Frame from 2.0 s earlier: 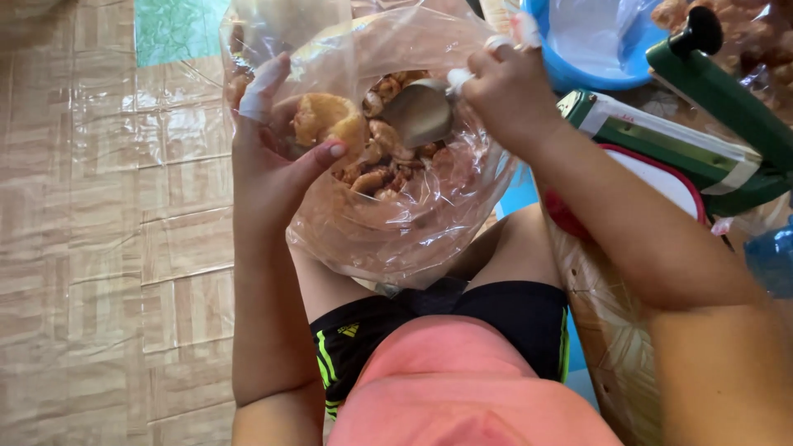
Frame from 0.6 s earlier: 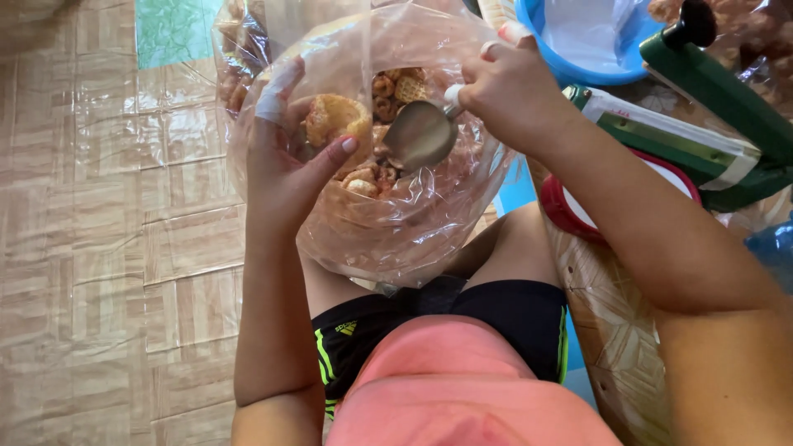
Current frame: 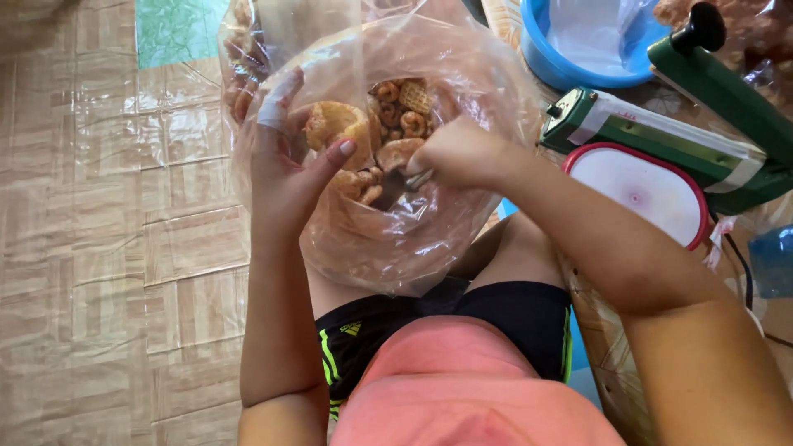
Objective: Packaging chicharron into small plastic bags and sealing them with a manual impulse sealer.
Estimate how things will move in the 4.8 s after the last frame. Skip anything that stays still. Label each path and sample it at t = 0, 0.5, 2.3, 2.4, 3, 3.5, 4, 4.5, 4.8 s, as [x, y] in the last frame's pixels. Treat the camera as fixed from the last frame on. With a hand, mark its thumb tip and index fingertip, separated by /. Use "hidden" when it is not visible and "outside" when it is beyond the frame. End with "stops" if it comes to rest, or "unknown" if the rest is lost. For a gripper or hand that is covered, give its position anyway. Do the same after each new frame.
metal scoop: [399, 186] [391, 178] [521, 33] [462, 73] [389, 96] stops
small clear plastic bag for chicharron: [330, 114] [326, 107] [311, 80] [310, 80] [334, 112] [283, 101] [299, 112] [304, 110] [308, 108]
left hand: [351, 149]/[295, 80] [351, 152]/[298, 74] [355, 168]/[306, 68] [347, 154]/[296, 68] [370, 179]/[313, 106] [323, 166]/[256, 92] [334, 177]/[268, 97] [338, 174]/[270, 91] [339, 173]/[274, 90]
right hand: [446, 176]/[416, 171] [434, 178]/[410, 169] [595, 44]/[616, 36] [540, 82]/[559, 65] [396, 131]/[401, 111] [409, 159]/[382, 146] [373, 167]/[374, 166] [382, 158]/[381, 157] [404, 159]/[392, 146]

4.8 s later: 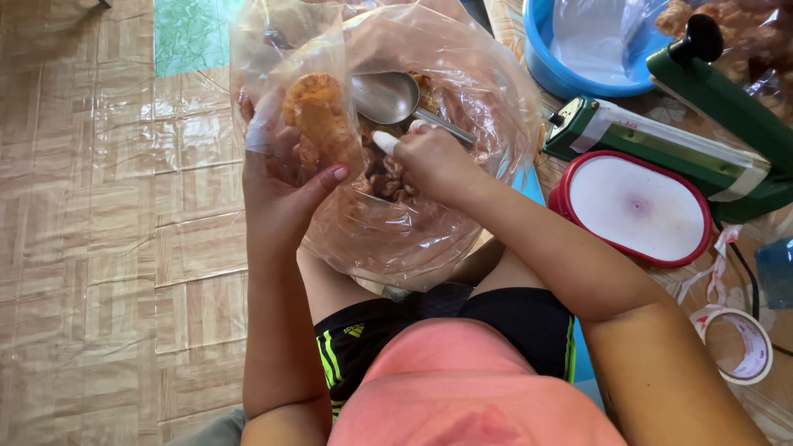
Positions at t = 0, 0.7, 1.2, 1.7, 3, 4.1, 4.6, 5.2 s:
small clear plastic bag for chicharron: [316, 111] [302, 116] [329, 124] [489, 139] [623, 227] [724, 189] [781, 189] [745, 207]
round chicharron piece: hidden hidden [399, 151] [553, 69] [696, 235] hidden hidden hidden
left hand: [345, 175]/[283, 94] [334, 180]/[269, 98] [372, 181]/[297, 107] [464, 202]/[447, 101] [559, 244]/[604, 173] [653, 229]/[680, 169] [737, 241]/[750, 154] [778, 184]/outside
right hand: [408, 163]/[397, 150] [394, 154]/[385, 144] [403, 165]/[413, 159] [599, 77]/outside [752, 221]/[675, 146] outside [745, 223]/outside [773, 196]/outside

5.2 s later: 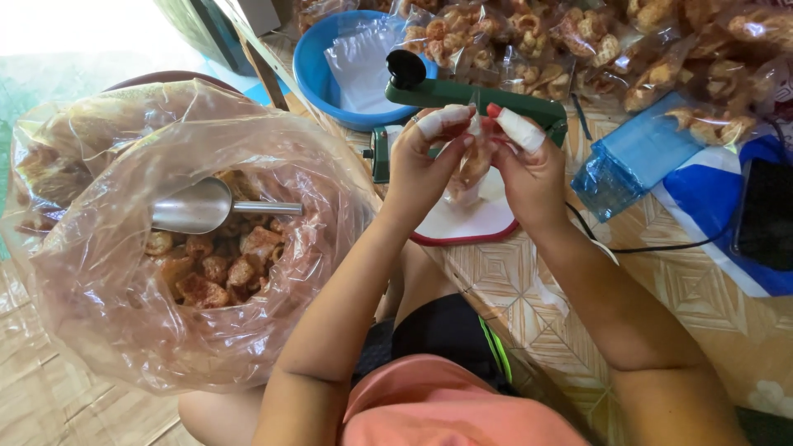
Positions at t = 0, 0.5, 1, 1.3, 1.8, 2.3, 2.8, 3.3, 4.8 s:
small clear plastic bag for chicharron: [471, 161] [468, 154] [390, 128] [385, 142] [464, 159] [460, 160] [458, 157] [462, 154] [471, 165]
green impulse sealer: [471, 126] [471, 126] [471, 126] [471, 126] [471, 126] [464, 119] [461, 112] [464, 109] [458, 123]
left hand: [475, 137]/[470, 109] [467, 131]/[464, 91] [321, 126]/[306, 110] [315, 129]/[302, 111] [406, 121]/[404, 100] [406, 101]/[423, 93] [433, 24]/[414, 40] [426, 14]/[419, 30] [476, 159]/[436, 142]
right hand: [485, 145]/[494, 110] [480, 138]/[486, 84] [383, 71]/[342, 52] [366, 76]/[336, 74] [462, 95]/[450, 89] [460, 104]/[445, 99] [460, 88]/[450, 83] [460, 85]/[451, 76] [482, 177]/[491, 159]

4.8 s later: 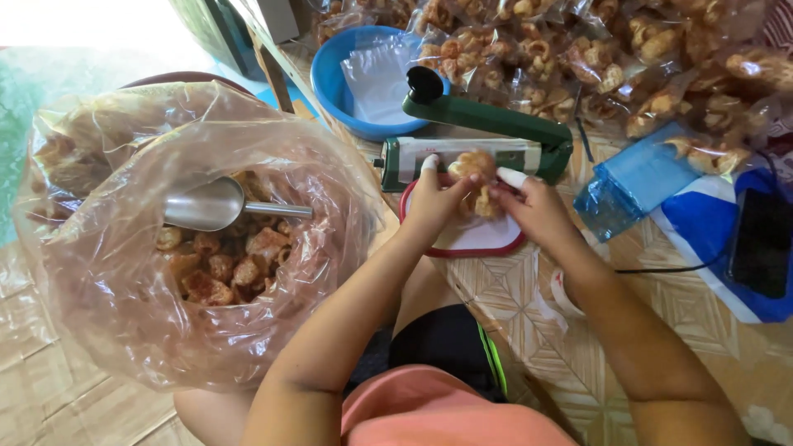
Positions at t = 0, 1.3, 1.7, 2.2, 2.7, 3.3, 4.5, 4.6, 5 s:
metal scoop: [217, 204] [217, 204] [217, 204] [217, 204] [235, 197] [224, 238] [232, 204] [220, 209] [222, 244]
small clear plastic bag for chicharron: hidden hidden [369, 69] [305, 75] [158, 160] [124, 170] [74, 189] [85, 195] [76, 204]
left hand: [481, 178]/[440, 157] [385, 99]/[381, 99] [379, 114]/[389, 104] [293, 76]/[293, 43] [133, 147]/[112, 116] [86, 179]/[77, 157] [26, 216]/[9, 151] [34, 217]/[19, 151] [5, 215]/[2, 176]

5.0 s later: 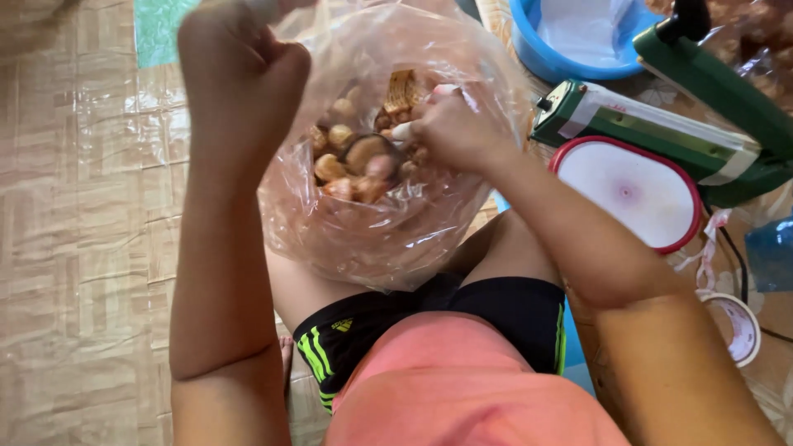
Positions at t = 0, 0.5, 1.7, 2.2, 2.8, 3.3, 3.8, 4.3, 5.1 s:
metal scoop: [374, 156] [397, 123] [465, 110] [456, 110] [458, 86] [397, 167] stops
small clear plastic bag for chicharron: [335, 68] [300, 63] [380, 149] [383, 155] [380, 140] [370, 139] [358, 132] [404, 131] [378, 114]
curled chicharron piece: hidden [399, 132] [467, 115] [452, 118] [435, 201] [435, 201] [435, 201] [435, 201] [430, 193]
left hand: [280, 56]/[297, 16] [242, 62]/outside [384, 147]/[385, 105] [387, 150]/[391, 119] [359, 142]/[355, 120] [360, 130]/[343, 106] [345, 113]/[355, 76] [412, 132]/[402, 91] [387, 160]/[364, 98]
right hand: [418, 138]/[395, 135] [458, 133]/[432, 112] [531, 111]/[507, 86] [517, 94]/[499, 94] [529, 81]/[500, 64] [399, 137]/[406, 105] [383, 141]/[377, 88] [411, 78]/outside [428, 204]/[449, 201]

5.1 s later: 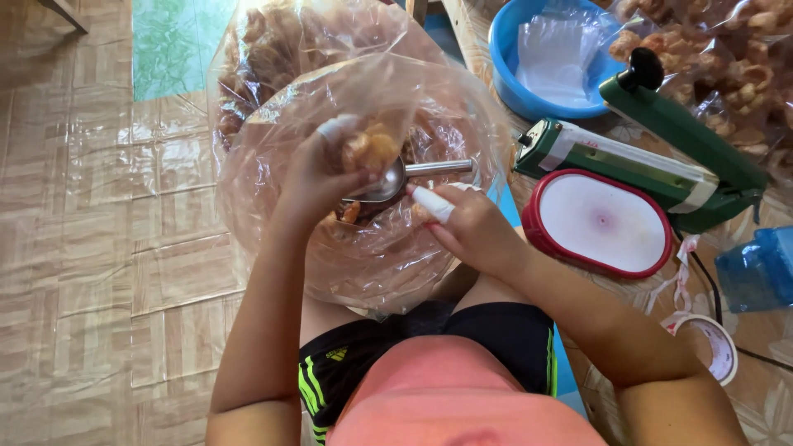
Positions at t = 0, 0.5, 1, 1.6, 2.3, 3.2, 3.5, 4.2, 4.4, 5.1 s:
small clear plastic bag for chicharron: [374, 139] [392, 157] [295, 108] [279, 116] [420, 151] [551, 182] [608, 195] [688, 202] [684, 197] [683, 215]
curled chicharron piece: [423, 211] [444, 131] hidden hidden hidden hidden hidden hidden hidden hidden
left hand: [382, 180]/[361, 124] [379, 197]/[377, 139] [325, 158]/[281, 101] [319, 163]/[250, 102] [411, 190]/[402, 116] [521, 224]/[545, 157] [579, 230]/[609, 158] [700, 215]/[693, 144] [676, 200]/[682, 145] [708, 195]/[731, 162]
right hand: [421, 221]/[440, 219] [450, 148]/[451, 80] [393, 162]/[378, 145] [354, 201]/[341, 182] [503, 125]/[452, 44] [589, 163]/[561, 102] [669, 187]/[665, 100] [665, 238]/[693, 206] [680, 240]/[693, 208] [710, 198]/[767, 161]

